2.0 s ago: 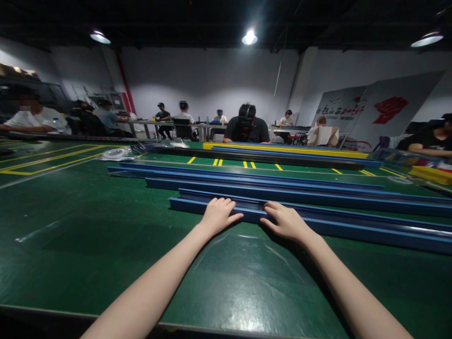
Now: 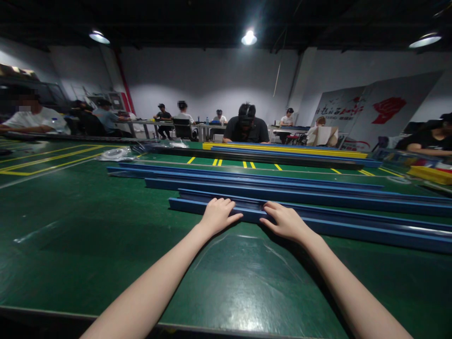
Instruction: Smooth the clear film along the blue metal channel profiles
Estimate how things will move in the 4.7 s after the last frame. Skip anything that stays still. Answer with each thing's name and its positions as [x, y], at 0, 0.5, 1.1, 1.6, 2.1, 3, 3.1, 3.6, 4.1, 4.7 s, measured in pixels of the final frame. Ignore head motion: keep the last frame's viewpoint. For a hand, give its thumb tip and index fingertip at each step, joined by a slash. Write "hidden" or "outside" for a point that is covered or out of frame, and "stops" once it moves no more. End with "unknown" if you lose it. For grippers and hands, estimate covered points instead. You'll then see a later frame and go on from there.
left hand: [242, 215]/[233, 209] [242, 215]/[234, 210] [239, 216]/[231, 209] [239, 216]/[232, 209] [239, 216]/[232, 209] [220, 212]/[215, 207] [219, 213]/[214, 207] [220, 213]/[213, 207] [220, 214]/[212, 208] [220, 215]/[208, 208]
right hand: [262, 219]/[263, 216] [258, 218]/[258, 215] [260, 214]/[262, 217] [271, 216]/[274, 221] [261, 220]/[259, 213] [248, 216]/[250, 215] [243, 215]/[247, 215] [235, 214]/[243, 217] stops

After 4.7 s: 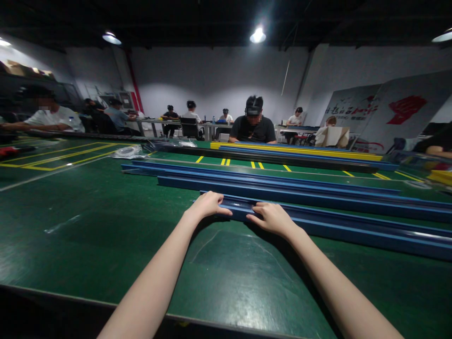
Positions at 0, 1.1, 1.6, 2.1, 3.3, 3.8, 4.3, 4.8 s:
long blue metal channel: [338, 227] [332, 227] [328, 224] [341, 228] [323, 219] [323, 219] [299, 215] [283, 210]
left hand: [231, 214]/[219, 208] [227, 213]/[219, 208] [226, 207]/[216, 207] [258, 206]/[255, 201] [234, 192]/[229, 198] [240, 196]/[236, 200] [235, 194]/[232, 200] [224, 191]/[225, 187]
right hand: [248, 215]/[255, 218] [249, 215]/[253, 215] [251, 212]/[254, 214] [281, 205]/[283, 208] [264, 199]/[267, 204] [291, 200]/[291, 211] [258, 198]/[260, 203] [281, 201]/[284, 201]

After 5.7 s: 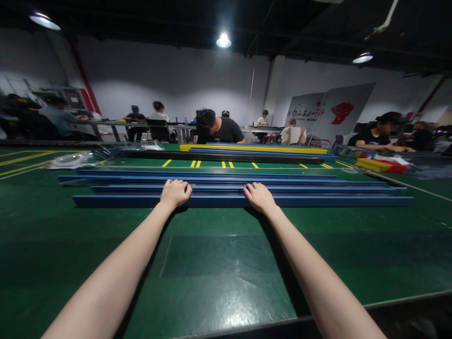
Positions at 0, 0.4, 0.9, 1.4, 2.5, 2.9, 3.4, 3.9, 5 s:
long blue metal channel: [221, 180] [221, 180] [224, 175] [225, 176] [228, 166] [222, 181] [213, 205] [206, 209] [198, 208]
left hand: [190, 186]/[187, 190] [189, 183]/[187, 186] [205, 172]/[204, 175] [212, 174]/[208, 180] [207, 155]/[203, 161] [197, 161]/[193, 168] [186, 188]/[183, 198] [184, 197]/[180, 206] [250, 199]/[243, 197]
right hand: [245, 190]/[248, 190] [242, 187]/[245, 186] [247, 176]/[249, 177] [243, 173]/[247, 180] [252, 154]/[258, 163] [255, 159]/[261, 170] [249, 190]/[252, 201] [242, 199]/[244, 207] [265, 195]/[268, 199]

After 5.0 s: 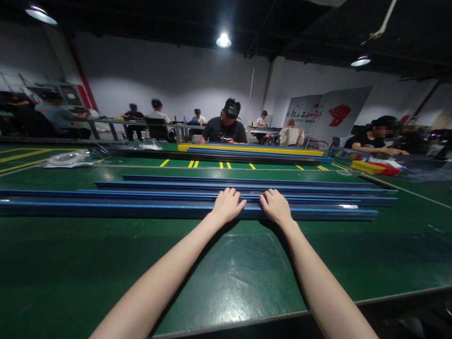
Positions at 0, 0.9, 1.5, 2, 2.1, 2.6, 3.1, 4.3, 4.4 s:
long blue metal channel: [194, 208] [176, 207] [163, 207] [154, 206] [151, 206] [147, 206] [145, 203] [169, 206] [170, 207]
left hand: [246, 201]/[239, 198] [205, 198]/[203, 204] [192, 195]/[190, 201] [224, 202]/[221, 200] [225, 204]/[220, 202] [219, 201]/[217, 201] [213, 199]/[213, 198] [234, 206]/[231, 204] [243, 211]/[238, 207]
right hand: [261, 196]/[264, 201] [265, 196]/[266, 205] [272, 198]/[273, 205] [257, 198]/[259, 208] [253, 199]/[256, 208] [249, 196]/[252, 206] [244, 195]/[247, 204] [251, 202]/[255, 201] [260, 202]/[267, 206]

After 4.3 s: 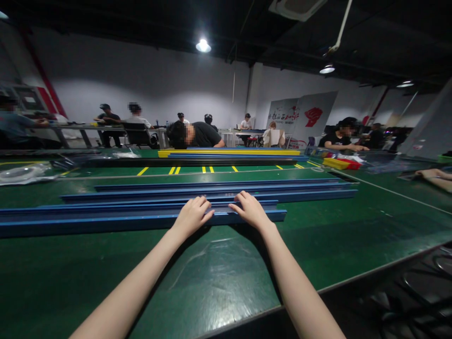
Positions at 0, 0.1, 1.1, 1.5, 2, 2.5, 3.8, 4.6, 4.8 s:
long blue metal channel: [141, 219] [143, 220] [149, 219] stops
clear plastic film strip: [198, 266] [198, 266] [198, 266] [198, 266] [198, 266] [198, 266] [201, 263] [202, 256] [202, 255]
left hand: [213, 212]/[210, 209] [222, 216]/[217, 211] [241, 216]/[238, 215] [241, 216]/[239, 214] [241, 216]/[238, 214] [241, 217]/[238, 214] [246, 253]/[240, 237] [245, 237]/[240, 237] [245, 233]/[241, 233]
right hand: [230, 205]/[234, 204] [238, 205]/[245, 208] [263, 214]/[269, 213] [263, 215]/[270, 213] [262, 217]/[274, 213] [262, 217]/[274, 213] [257, 215]/[266, 214] stops

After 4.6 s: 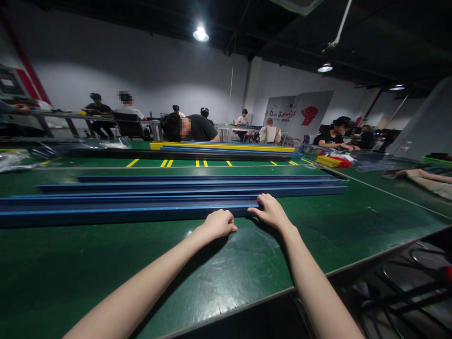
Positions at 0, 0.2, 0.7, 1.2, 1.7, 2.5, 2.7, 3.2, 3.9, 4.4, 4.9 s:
clear plastic film strip: [192, 250] [192, 248] [193, 246] [193, 244] [192, 235] [192, 214] [193, 212] [193, 208] stops
left hand: [236, 230]/[231, 230] [235, 226]/[232, 227] [235, 236]/[233, 228] [238, 231]/[236, 226] [237, 221]/[235, 220] [232, 206]/[237, 199] [229, 205]/[235, 200] [231, 209]/[235, 202] [232, 209]/[230, 201] [221, 197]/[211, 198] [231, 204]/[231, 196]
right hand: [249, 208]/[258, 208] [249, 208]/[258, 208] [249, 209]/[258, 208] [249, 209]/[258, 208] [250, 202]/[254, 205] [260, 193]/[260, 196] [266, 190]/[264, 190] [271, 192]/[272, 184] [257, 198]/[259, 195] [262, 194]/[262, 198] [246, 203]/[246, 196]

